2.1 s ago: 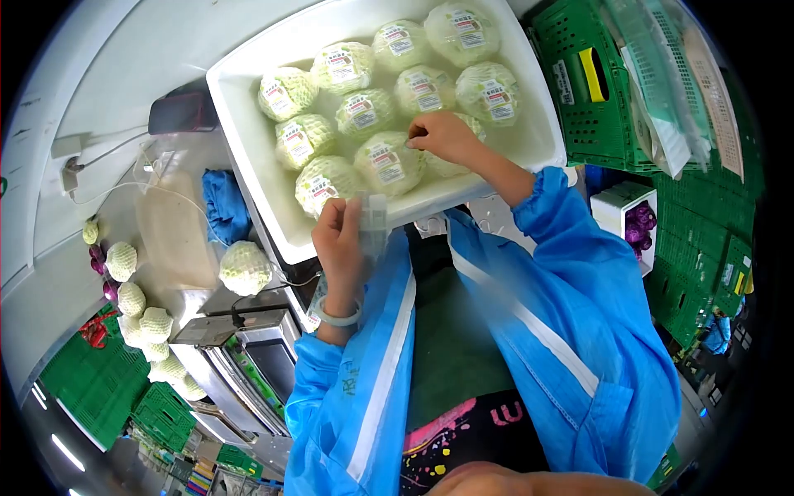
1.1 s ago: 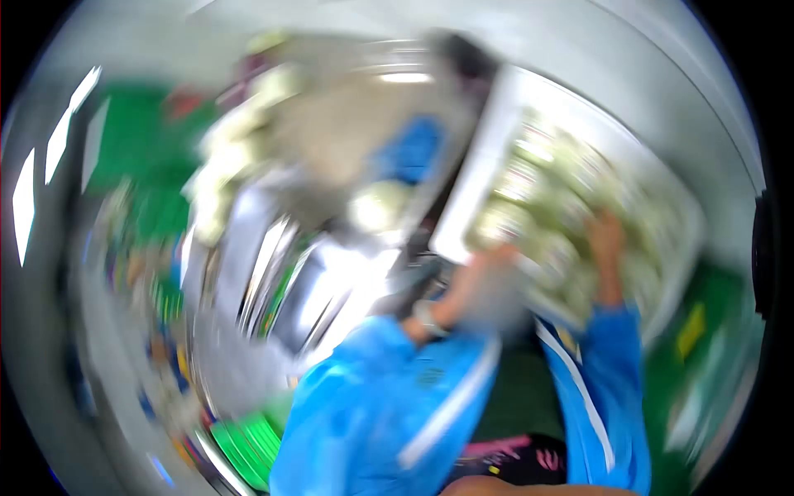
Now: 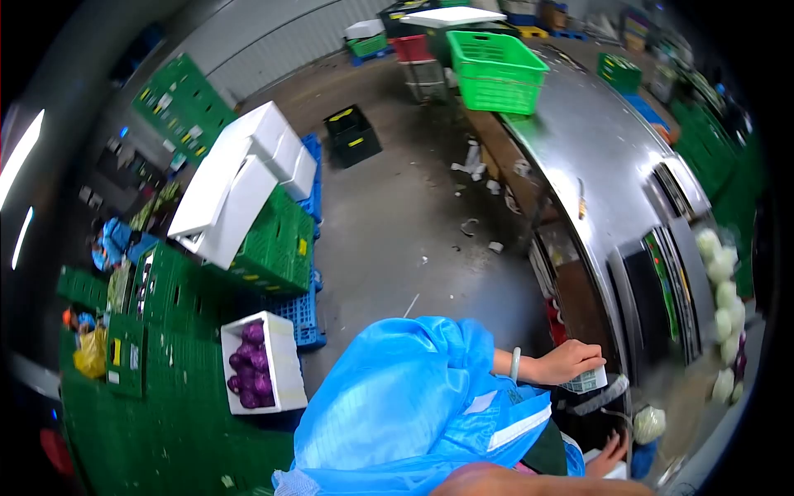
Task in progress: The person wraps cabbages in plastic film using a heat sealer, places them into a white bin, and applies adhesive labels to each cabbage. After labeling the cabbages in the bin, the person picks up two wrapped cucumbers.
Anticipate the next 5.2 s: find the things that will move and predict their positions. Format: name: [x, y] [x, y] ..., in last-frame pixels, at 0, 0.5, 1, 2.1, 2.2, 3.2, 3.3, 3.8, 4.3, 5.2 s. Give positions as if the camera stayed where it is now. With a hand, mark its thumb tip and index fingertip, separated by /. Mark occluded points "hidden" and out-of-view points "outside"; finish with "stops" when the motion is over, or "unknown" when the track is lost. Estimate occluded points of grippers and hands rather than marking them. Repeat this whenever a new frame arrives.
adhesive label sheet: [587, 379] [530, 323] [551, 348] [589, 440] [594, 469] outside outside outside outside outside
left hand: [601, 365]/[593, 368] [529, 309]/[525, 308] [546, 350]/[552, 340] [597, 431]/[594, 431] [600, 459]/[597, 456] outside outside outside outside outside
right hand: [618, 439]/[625, 430] [536, 331]/[541, 324] [551, 359]/[554, 354] [594, 445]/[591, 447] [599, 475]/[600, 475] outside outside outside outside outside

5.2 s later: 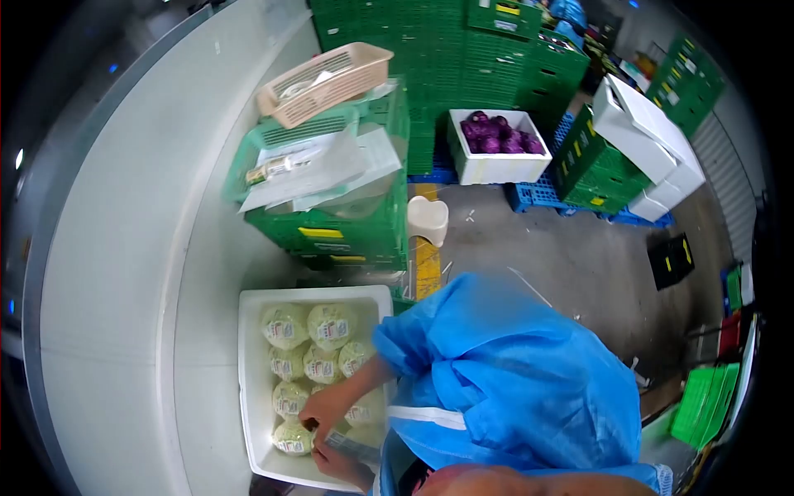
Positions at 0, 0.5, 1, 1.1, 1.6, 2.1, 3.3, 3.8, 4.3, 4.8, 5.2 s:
adhesive label sheet: [352, 446] [354, 422] [355, 440] [358, 439] [360, 433] [380, 443] [404, 481] [367, 477] [375, 476] [382, 489] outside
left hand: [313, 443]/[323, 441] [324, 412]/[324, 407] [318, 435]/[329, 435] [322, 437]/[323, 430] [327, 438]/[332, 437] [344, 444]/[353, 445] [361, 494]/[371, 488] [331, 493]/[343, 487] [342, 483]/[348, 483] outside outside
right hand: [322, 442]/[315, 429] [339, 411]/[338, 402] [334, 427]/[333, 418] [327, 423]/[333, 419] [332, 427]/[335, 420] [347, 431]/[338, 431] [316, 438]/[314, 435] [341, 484]/[338, 477] [336, 477]/[330, 473] [281, 431]/[275, 427] [301, 446]/[281, 445]

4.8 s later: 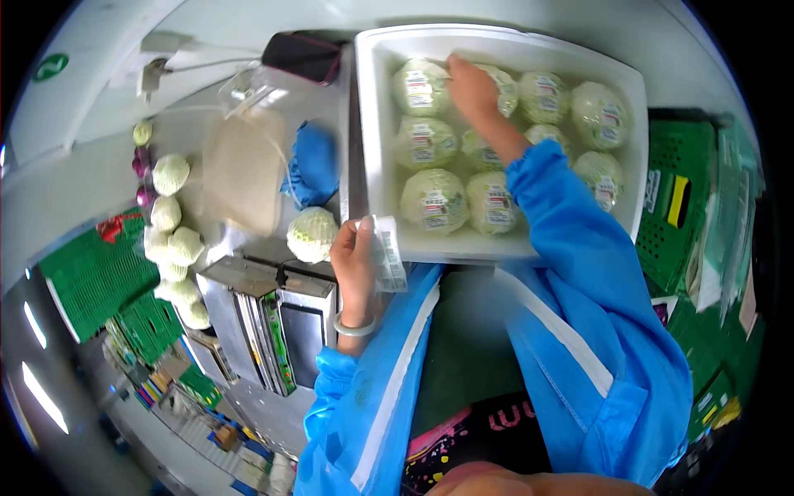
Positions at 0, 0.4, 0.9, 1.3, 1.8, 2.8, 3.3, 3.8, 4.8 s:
adhesive label sheet: [387, 254] [331, 239] [371, 207] [558, 152] [714, 220] [265, 215] stops
cabbage in foam net: [313, 234] [313, 234] [313, 234] [313, 234] [313, 234] [313, 234] [298, 254] [375, 190] [427, 83]
left hand: [364, 221]/[373, 228] [290, 223]/[302, 220] [357, 183]/[370, 176] [583, 205]/[587, 181] [518, 227]/[520, 227] [340, 336]/[344, 326] [284, 294]/[309, 266] [343, 286]/[307, 214] [327, 327]/[325, 316]
right hand: [446, 82]/[446, 71] [449, 128]/[447, 96] [593, 122]/[620, 99] [609, 248]/[608, 230] [718, 255]/[716, 237] [274, 246]/[264, 217] [291, 266]/[285, 228] [393, 238]/[402, 140] [447, 93]/[447, 77]

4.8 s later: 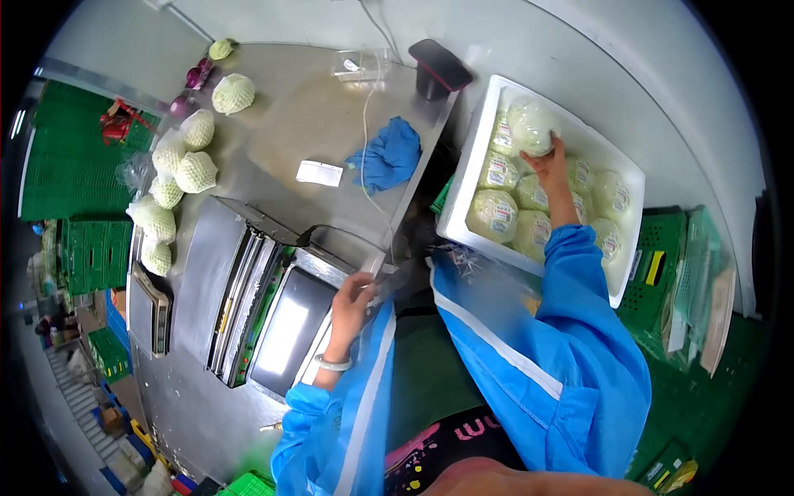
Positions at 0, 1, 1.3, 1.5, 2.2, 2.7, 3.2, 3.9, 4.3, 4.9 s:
cabbage in foam net: [531, 125] [517, 137] [511, 146] stops
cabbage in foam net: [156, 257] [156, 257] [156, 257] [156, 257] [151, 258] [157, 254] [127, 277] [193, 291] stops
left hand: [372, 289]/[371, 278] [394, 278]/[393, 270] [219, 305]/[212, 290] [155, 301]/[137, 307] [147, 265]/[144, 270] [157, 256]/[145, 262] [127, 298]/[111, 286] [196, 323]/[167, 306] [192, 348]/[186, 345] [148, 389]/[154, 385]
right hand: [549, 134]/[541, 129] [514, 159]/[538, 135] [521, 135]/[543, 121] [379, 190]/[370, 167] [244, 270]/[236, 266] [249, 269]/[242, 263] [205, 278]/[194, 274] [207, 290]/[188, 262] [220, 283]/[204, 260] [157, 265]/[162, 275]

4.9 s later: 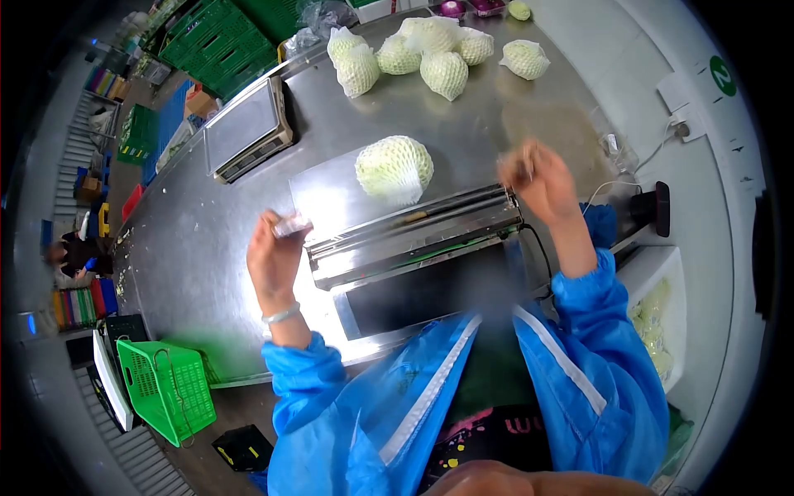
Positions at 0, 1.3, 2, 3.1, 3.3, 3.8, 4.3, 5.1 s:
cabbage in foam net: [395, 170] [456, 299] [452, 297] [650, 362] [675, 352] [655, 327] hidden hidden
left hand: [264, 226]/[277, 228] [417, 320]/[424, 320] [433, 300]/[427, 290] [667, 332]/[681, 326] [666, 321]/[680, 318] [663, 319]/[684, 304] [284, 244]/[270, 235] [367, 73]/[338, 54]
right hand: [533, 151]/[521, 161] [487, 287]/[489, 301] [474, 273]/[480, 275] [629, 370]/[645, 363] [672, 363]/[667, 356] [652, 339]/[665, 340] [607, 264]/[618, 245] [469, 231]/[467, 212]

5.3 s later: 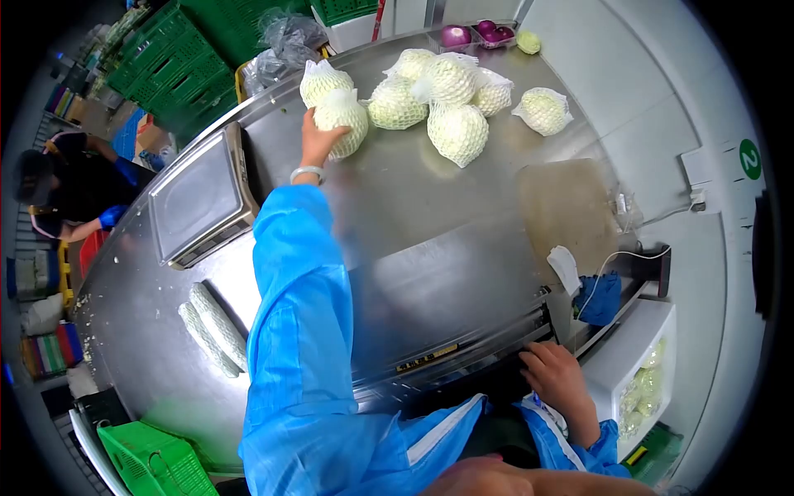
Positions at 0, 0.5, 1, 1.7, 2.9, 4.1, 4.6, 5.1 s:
cabbage in foam net: [340, 125] [422, 268] [422, 315] [442, 316] stops
left hand: [346, 128]/[312, 107] [428, 287]/[386, 236] [402, 355]/[393, 316] [392, 394]/[374, 394] [382, 396]/[381, 392] [386, 421]/[389, 418] [383, 401]/[385, 389] [393, 395]/[399, 384]
right hand: [527, 374]/[527, 357] [456, 358]/[474, 291] [463, 329]/[456, 301] [521, 342]/[534, 334] [516, 334]/[522, 330] [543, 362]/[544, 364] [555, 355]/[552, 360] [556, 364]/[552, 368]

